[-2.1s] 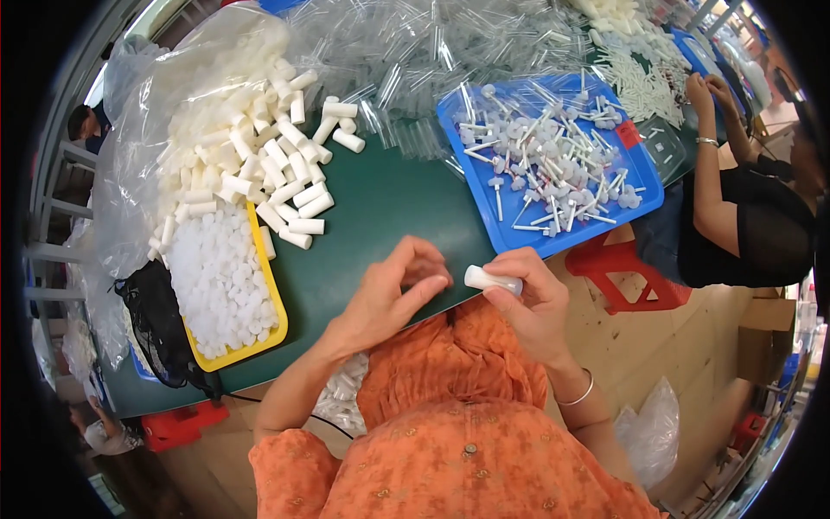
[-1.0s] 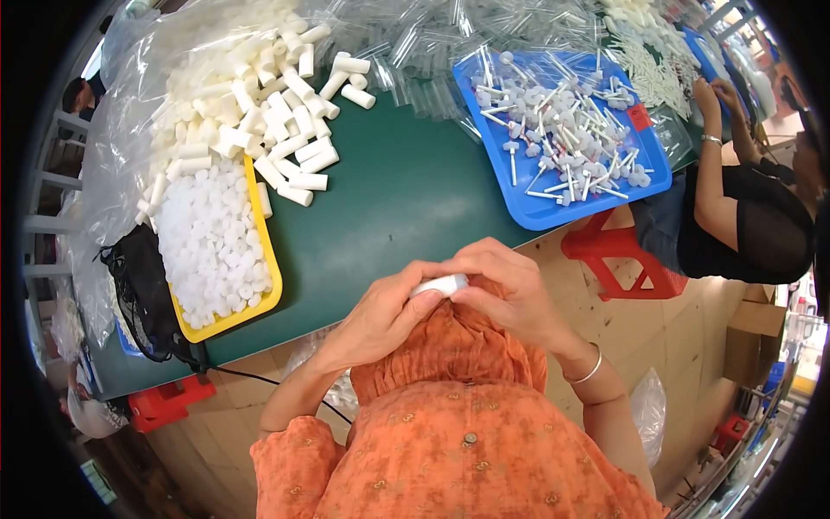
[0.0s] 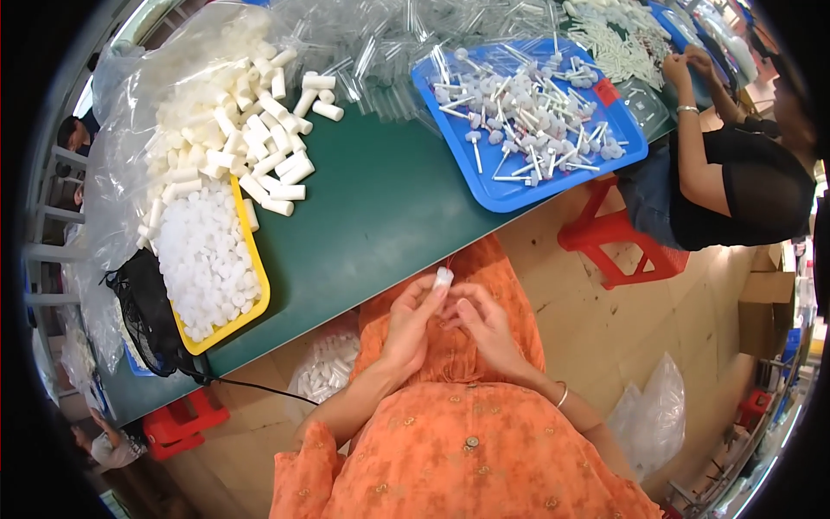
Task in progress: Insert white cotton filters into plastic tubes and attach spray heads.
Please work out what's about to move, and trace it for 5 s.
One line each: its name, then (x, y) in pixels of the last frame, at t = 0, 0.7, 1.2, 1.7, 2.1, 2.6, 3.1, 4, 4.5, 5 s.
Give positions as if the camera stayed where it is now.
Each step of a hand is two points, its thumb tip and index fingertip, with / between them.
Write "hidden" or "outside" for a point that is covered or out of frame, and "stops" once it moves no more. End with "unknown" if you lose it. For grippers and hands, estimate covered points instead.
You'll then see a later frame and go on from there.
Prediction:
white cotton filter with spray head: (442, 280) (456, 294) (445, 289) (445, 297) (434, 305) (438, 316) hidden hidden hidden hidden
clear plastic tube: (440, 285) (456, 299) (448, 295) (445, 301) (434, 308) (438, 318) hidden hidden hidden hidden
white cotton filter: (288, 192) (288, 192) (288, 192) (288, 192) (288, 192) (288, 192) (288, 192) (303, 188) (425, 253) (414, 250)
spray head with white stem: hidden hidden hidden hidden hidden hidden hidden (504, 193) (436, 233) (436, 244)
left hand: (440, 285)/(443, 275) (440, 293)/(459, 288) (430, 278)/(446, 270) (433, 278)/(447, 277) (418, 295)/(435, 281) (425, 301)/(446, 297) (348, 364)/(354, 356) (300, 200)/(296, 185) (410, 251)/(427, 253) (399, 268)/(404, 246)
right hand: (460, 301)/(453, 288) (471, 282)/(445, 304) (457, 275)/(441, 297) (453, 275)/(438, 307) (453, 334)/(445, 271) (445, 336)/(438, 284) (492, 153)/(490, 135) (518, 201)/(509, 177) (454, 231)/(438, 223) (446, 243)/(435, 235)

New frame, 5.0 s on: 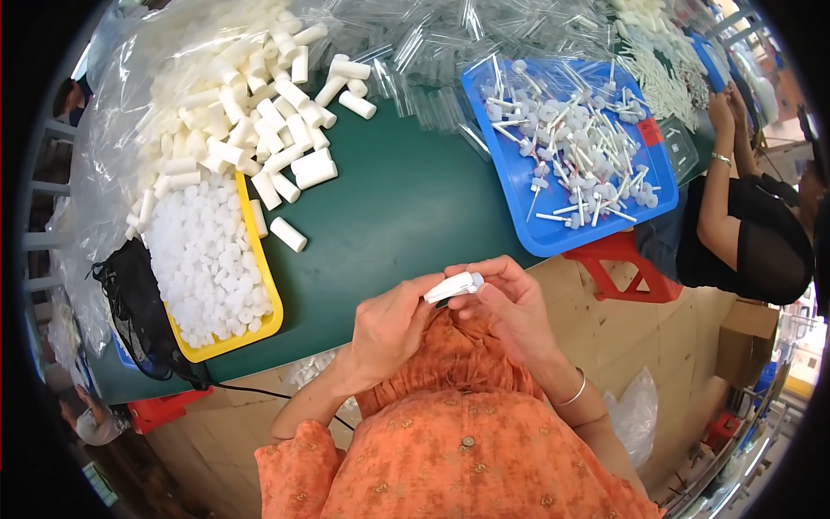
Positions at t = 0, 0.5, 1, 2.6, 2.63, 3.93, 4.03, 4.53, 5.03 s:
white cotton filter: (447, 288) (437, 288) (480, 293) (453, 336) (452, 335) (475, 316) (473, 314) (465, 338) (460, 345)
spray head with white stem: (469, 282) (453, 300) (499, 298) (459, 331) (458, 330) (467, 299) (464, 297) (455, 332) (455, 323)
clear plastic tube: hidden hidden hidden (446, 338) (445, 337) (476, 318) (474, 316) (467, 339) (460, 346)
left hand: (427, 301)/(435, 280) (437, 292)/(439, 276) (429, 137)/(456, 120) (450, 337)/(451, 334) (448, 337)/(449, 336) (458, 300)/(478, 291) (455, 298)/(477, 289) (442, 324)/(466, 322) (459, 333)/(471, 319)
right hand: (482, 283)/(469, 271) (463, 295)/(459, 279) (486, 301)/(488, 281) (468, 340)/(467, 333) (468, 340)/(467, 333) (486, 299)/(464, 318) (484, 298)/(461, 319) (479, 342)/(474, 338) (470, 363)/(474, 312)

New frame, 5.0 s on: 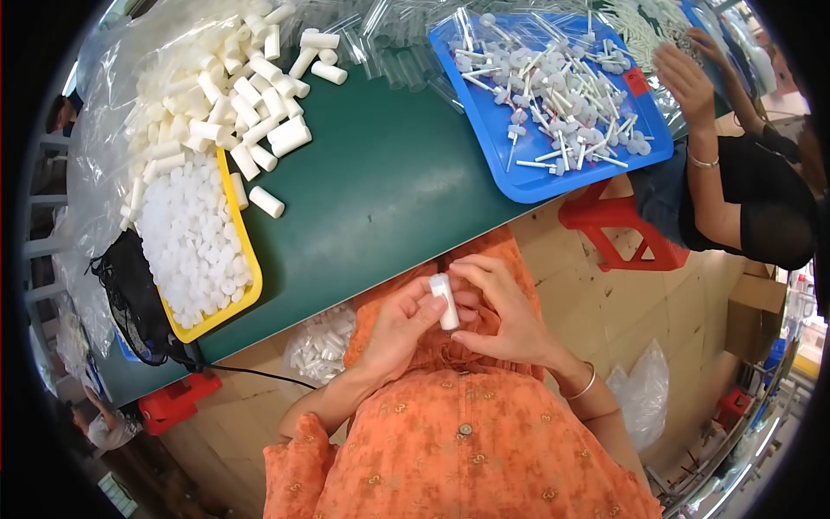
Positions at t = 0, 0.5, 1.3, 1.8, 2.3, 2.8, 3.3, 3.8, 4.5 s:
white cotton filter: (445, 305) (458, 316) hidden hidden hidden hidden hidden hidden hidden
spray head with white stem: (438, 282) (456, 291) hidden hidden hidden hidden hidden hidden hidden
clear plastic tube: (445, 306) (458, 318) hidden hidden hidden hidden hidden hidden hidden
white cotton filter: (266, 201) (266, 201) (266, 201) (266, 201) (281, 197) (430, 262) (437, 255) (431, 248) (417, 234)
spray head with white stem: hidden hidden hidden hidden (558, 188) (442, 236) (457, 234) (455, 235) (432, 250)
left hand: (442, 291)/(457, 278) (454, 301)/(481, 297) (326, 367)/(322, 353) (308, 259)/(311, 252) (273, 208)/(281, 186) (417, 251)/(435, 274) (430, 281)/(437, 262) (423, 266)/(421, 252) (412, 242)/(424, 227)
right hand: (458, 326)/(457, 269) (459, 332)/(463, 281) (557, 159)/(556, 146) (573, 137)/(571, 126) (566, 181)/(570, 159) (463, 239)/(452, 212) (475, 238)/(466, 214) (470, 244)/(465, 216) (447, 259)/(442, 241)

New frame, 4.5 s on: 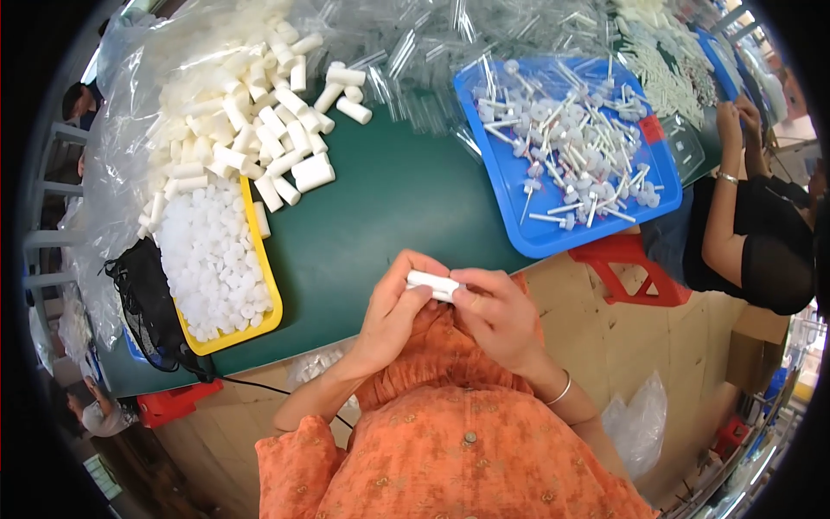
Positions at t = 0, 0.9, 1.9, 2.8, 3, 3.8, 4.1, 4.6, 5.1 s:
white cotton filter: (432, 282) (425, 291) (460, 297) (443, 329) (437, 334) (467, 319) (462, 320) (449, 349) (465, 360)
spray head with white stem: (445, 296) hidden hidden (456, 325) (445, 331) (465, 300) (456, 300) (443, 327) (462, 335)
clear plastic tube: hidden hidden (431, 300) (436, 330) (432, 335) (467, 321) (463, 322) (449, 350) (465, 361)
left hand: (427, 287)/(439, 274) (440, 156)/(451, 130) (435, 315)/(451, 283) (433, 328)/(438, 330) (436, 338)/(434, 335) (453, 303)/(473, 300) (448, 306)/(465, 299) (442, 330)/(454, 322) (463, 345)/(472, 341)
right hand: (457, 303)/(455, 290) (435, 300)/(435, 283) (483, 302)/(469, 288) (461, 334)/(458, 323) (452, 341)/(451, 329) (476, 303)/(457, 324) (475, 304)/(456, 329) (472, 360)/(472, 328) (464, 374)/(472, 333)

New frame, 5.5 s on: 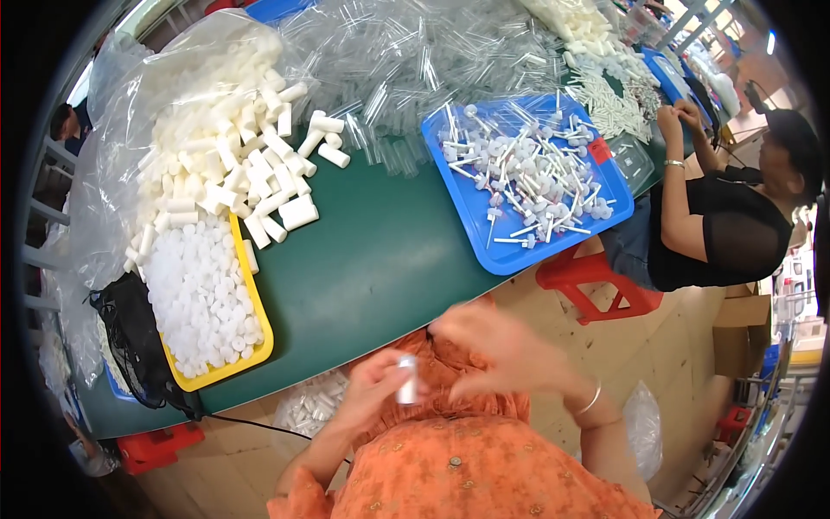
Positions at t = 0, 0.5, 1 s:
white cotton filter: (301, 218) (301, 218) (360, 252)
left hand: (404, 370)/(416, 363) (319, 366)/(320, 348) (354, 268)/(345, 249)
right hand: (459, 361)/(456, 309) (505, 158)/(502, 141) (508, 251)/(495, 232)

